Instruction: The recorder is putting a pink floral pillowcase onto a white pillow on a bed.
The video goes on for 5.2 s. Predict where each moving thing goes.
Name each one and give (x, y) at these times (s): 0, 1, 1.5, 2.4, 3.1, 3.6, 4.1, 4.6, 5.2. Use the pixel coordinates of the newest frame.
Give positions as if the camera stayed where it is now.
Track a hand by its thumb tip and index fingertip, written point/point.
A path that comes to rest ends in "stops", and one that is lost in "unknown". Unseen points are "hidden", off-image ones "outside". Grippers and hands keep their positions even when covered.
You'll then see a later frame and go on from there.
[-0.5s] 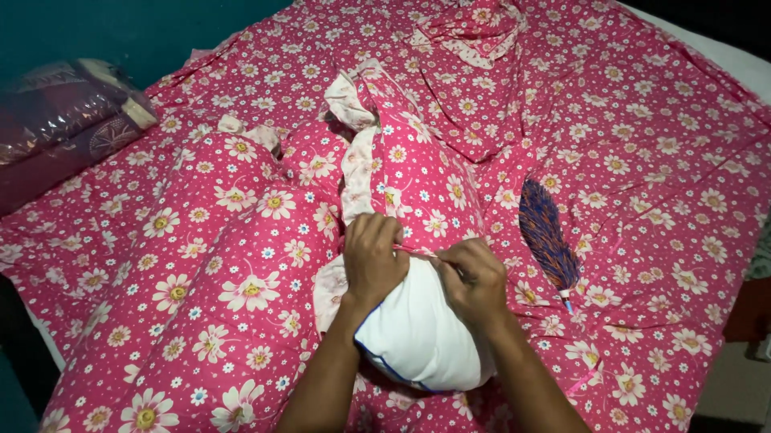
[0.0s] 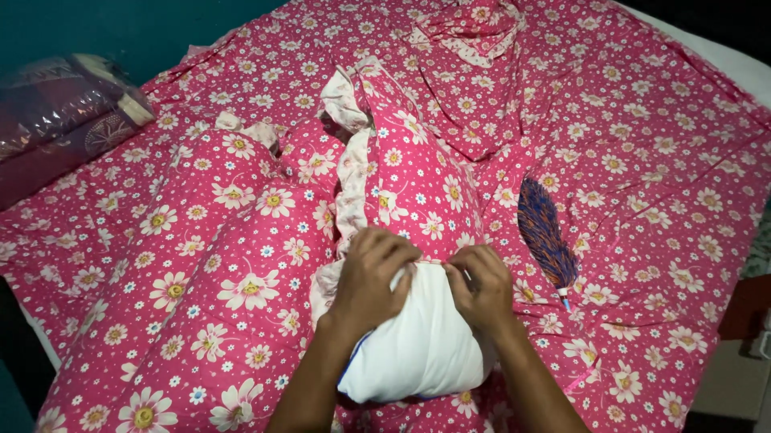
white pillow with blue piping: (419, 337) (418, 328) (432, 304) (436, 272) (430, 272) (452, 272) (455, 286) (457, 285) (447, 365)
pink floral ruffled pillowcase: (410, 180) (400, 182) (441, 164) (460, 169) (463, 170) (480, 169) (475, 178) (479, 184) (443, 243)
left hand: (408, 266)/(407, 253) (394, 262)/(392, 259) (376, 231)/(371, 236) (527, 245)/(522, 226) (494, 230)/(499, 217) (465, 192)/(464, 193) (473, 227)/(481, 217) (433, 214)/(394, 180) (403, 248)/(373, 260)
right hand: (449, 266)/(452, 264) (465, 263)/(463, 256) (494, 238)/(489, 234) (547, 233)/(546, 225) (530, 239)/(533, 237) (513, 245)/(518, 249) (548, 272)/(548, 267) (541, 239)/(554, 217) (516, 251)/(516, 266)

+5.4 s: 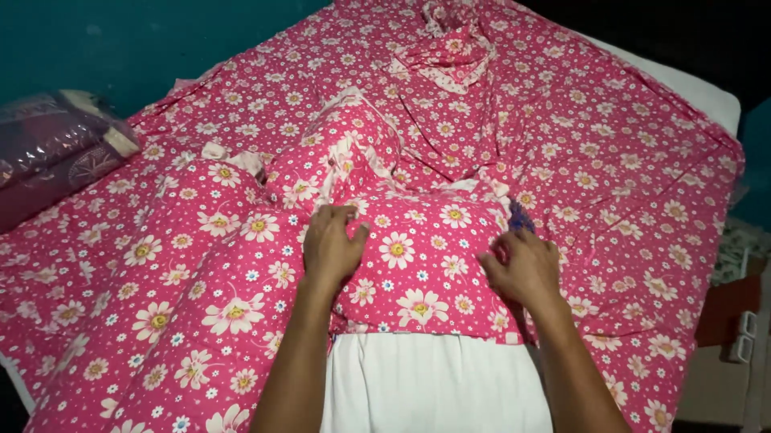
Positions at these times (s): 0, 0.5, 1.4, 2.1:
white pillow with blue piping: (431, 380) (419, 379) (416, 399) (416, 400)
left hand: (371, 237)/(357, 230) (352, 238)/(348, 238) (351, 273)/(357, 256) (343, 271)/(343, 267)
right hand: (477, 253)/(497, 255) (391, 251)/(395, 240) (406, 288)/(408, 285) (403, 267)/(407, 261)

